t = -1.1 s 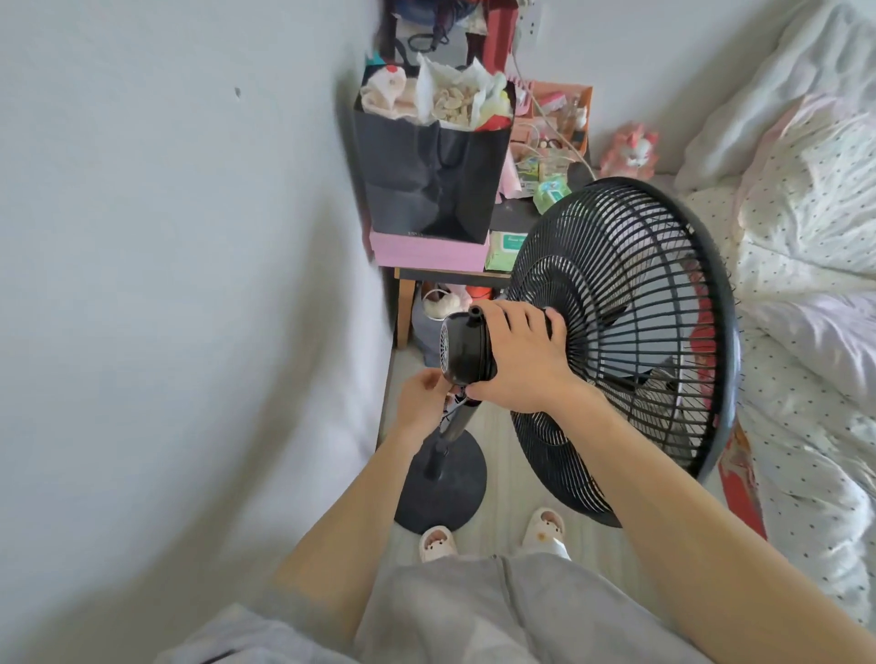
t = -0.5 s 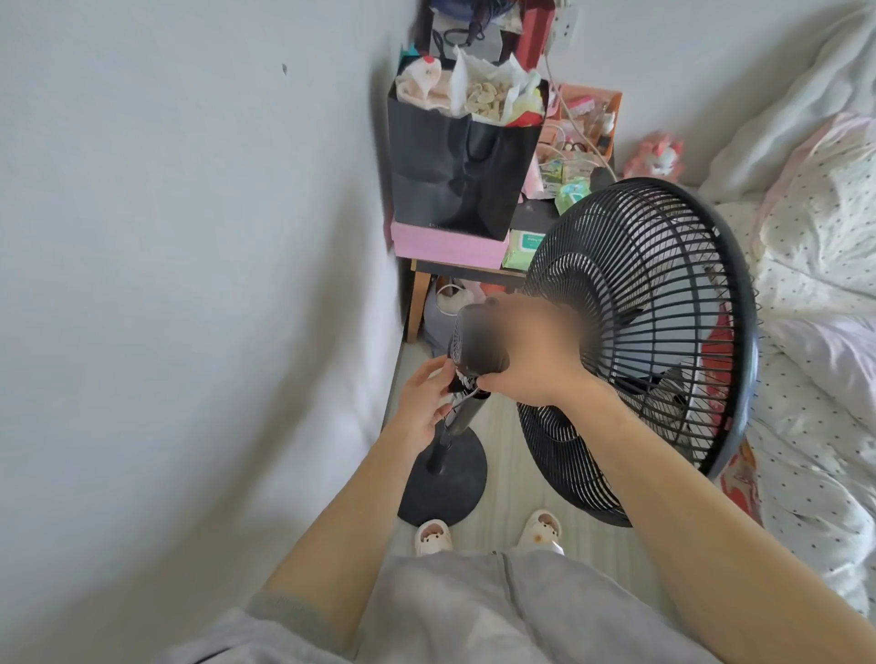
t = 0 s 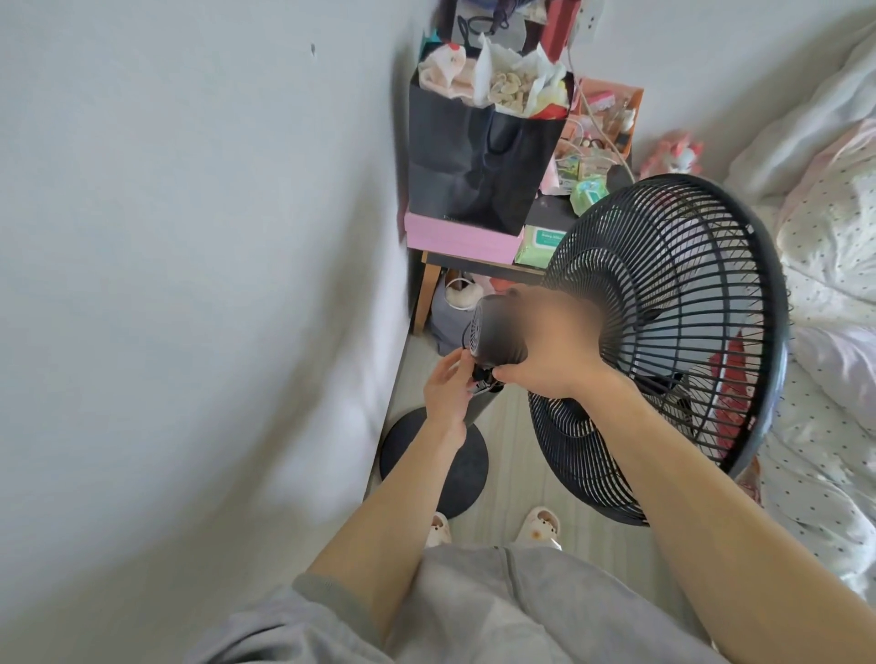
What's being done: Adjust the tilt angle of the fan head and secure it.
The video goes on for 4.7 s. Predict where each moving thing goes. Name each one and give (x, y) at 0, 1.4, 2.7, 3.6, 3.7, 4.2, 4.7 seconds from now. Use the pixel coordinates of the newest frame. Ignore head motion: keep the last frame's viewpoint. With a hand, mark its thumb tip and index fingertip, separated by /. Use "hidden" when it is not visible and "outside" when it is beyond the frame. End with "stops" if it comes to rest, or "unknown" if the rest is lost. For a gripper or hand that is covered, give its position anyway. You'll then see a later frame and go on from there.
black pedestal fan: (638, 348) (634, 345) (632, 347) (625, 347) (626, 346) (623, 364) (641, 387)
left hand: (469, 352)/(469, 350) (474, 367)/(474, 368) (470, 379)/(481, 387) (478, 387)/(474, 383) (477, 387)/(474, 382) (454, 300)/(460, 311) (521, 317)/(519, 318)
right hand: (490, 365)/(516, 283) (487, 367)/(509, 283) (488, 367)/(508, 285) (488, 369)/(507, 287) (489, 367)/(507, 286) (482, 382)/(509, 305) (651, 274)/(693, 198)

